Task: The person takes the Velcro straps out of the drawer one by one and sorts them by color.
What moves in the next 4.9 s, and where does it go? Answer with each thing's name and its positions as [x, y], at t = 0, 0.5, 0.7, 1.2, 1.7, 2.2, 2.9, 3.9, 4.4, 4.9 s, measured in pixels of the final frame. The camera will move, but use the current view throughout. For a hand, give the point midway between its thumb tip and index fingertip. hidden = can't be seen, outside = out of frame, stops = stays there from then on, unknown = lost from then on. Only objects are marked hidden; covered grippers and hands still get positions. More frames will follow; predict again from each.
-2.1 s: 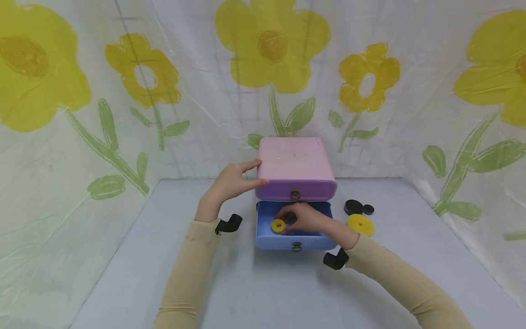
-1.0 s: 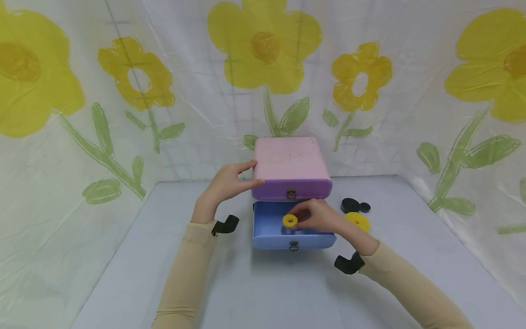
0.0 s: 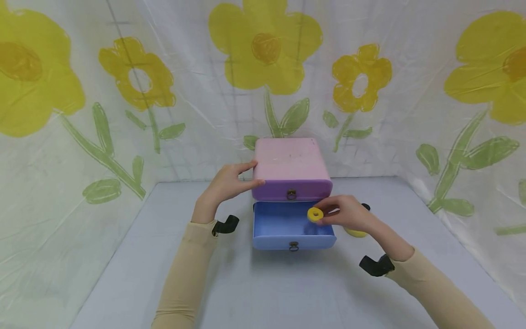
small yellow Velcro roll: [315, 214] [332, 211] [338, 211] [353, 216] [364, 223] [372, 223] stops
right hand: [312, 217] [329, 214] [336, 214] [350, 218] [360, 224] [367, 224] [372, 222] [371, 223] [369, 224] [372, 220]

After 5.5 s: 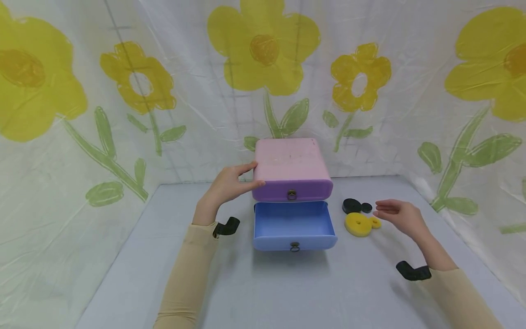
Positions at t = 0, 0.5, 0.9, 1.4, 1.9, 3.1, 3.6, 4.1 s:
right hand: [371, 208] [355, 209] [341, 217] [323, 229] [308, 246] [293, 256] [293, 250] [291, 238]

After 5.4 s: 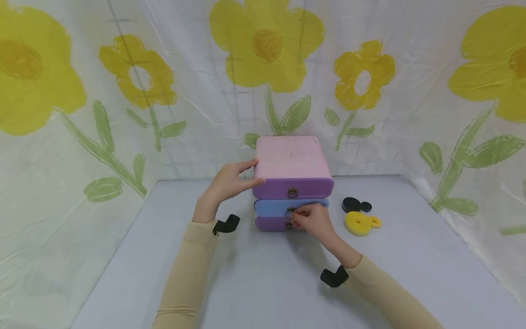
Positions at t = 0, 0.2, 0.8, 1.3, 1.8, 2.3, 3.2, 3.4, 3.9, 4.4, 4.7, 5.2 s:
purple drawer: [286, 224] [286, 224] [286, 224] [286, 224] [286, 224] [288, 224] [289, 224] [289, 224] [289, 225] [290, 228] [290, 231] [291, 236]
right hand: [288, 217] [288, 216] [287, 216] [288, 220] [291, 227] [288, 231] [290, 234] [290, 234] [290, 235] [290, 239] [291, 244] [292, 251]

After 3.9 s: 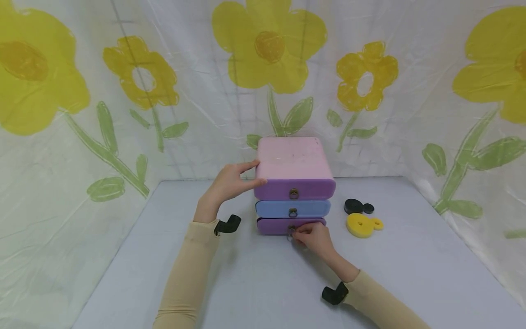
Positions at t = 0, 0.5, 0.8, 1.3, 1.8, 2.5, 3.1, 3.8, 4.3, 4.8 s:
purple drawer: [291, 227] [291, 229] [292, 232] [293, 237] [293, 242] stops
right hand: [292, 236] [292, 240] [292, 245] [293, 253] [295, 259] [296, 265] [298, 266] [307, 247] [302, 234] [296, 237]

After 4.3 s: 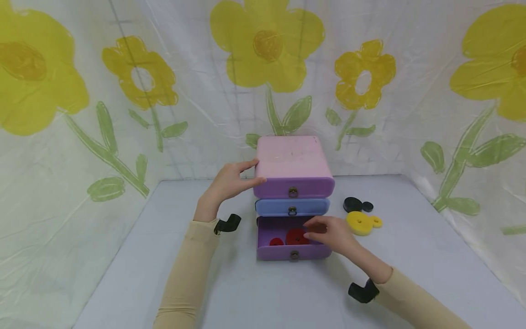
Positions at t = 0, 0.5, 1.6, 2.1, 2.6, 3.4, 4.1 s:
large red Velcro roll: [297, 237] [297, 237] [297, 237] [296, 237] [296, 236] [307, 230] [318, 229]
right hand: [301, 232] [296, 235] [294, 237] [292, 239] [292, 237] [304, 232] [315, 229]

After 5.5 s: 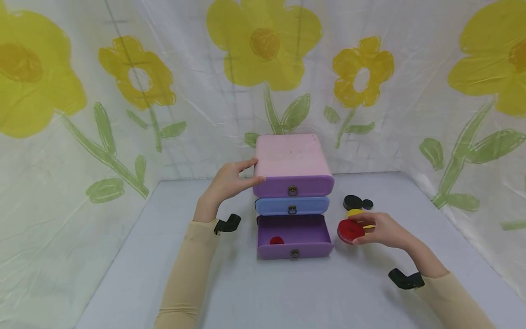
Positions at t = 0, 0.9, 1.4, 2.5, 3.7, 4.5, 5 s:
large red Velcro roll: [351, 231] [361, 241] [367, 242] stops
right hand: [348, 230] [359, 240] [364, 241] [366, 241] [355, 222] [328, 224] [311, 225]

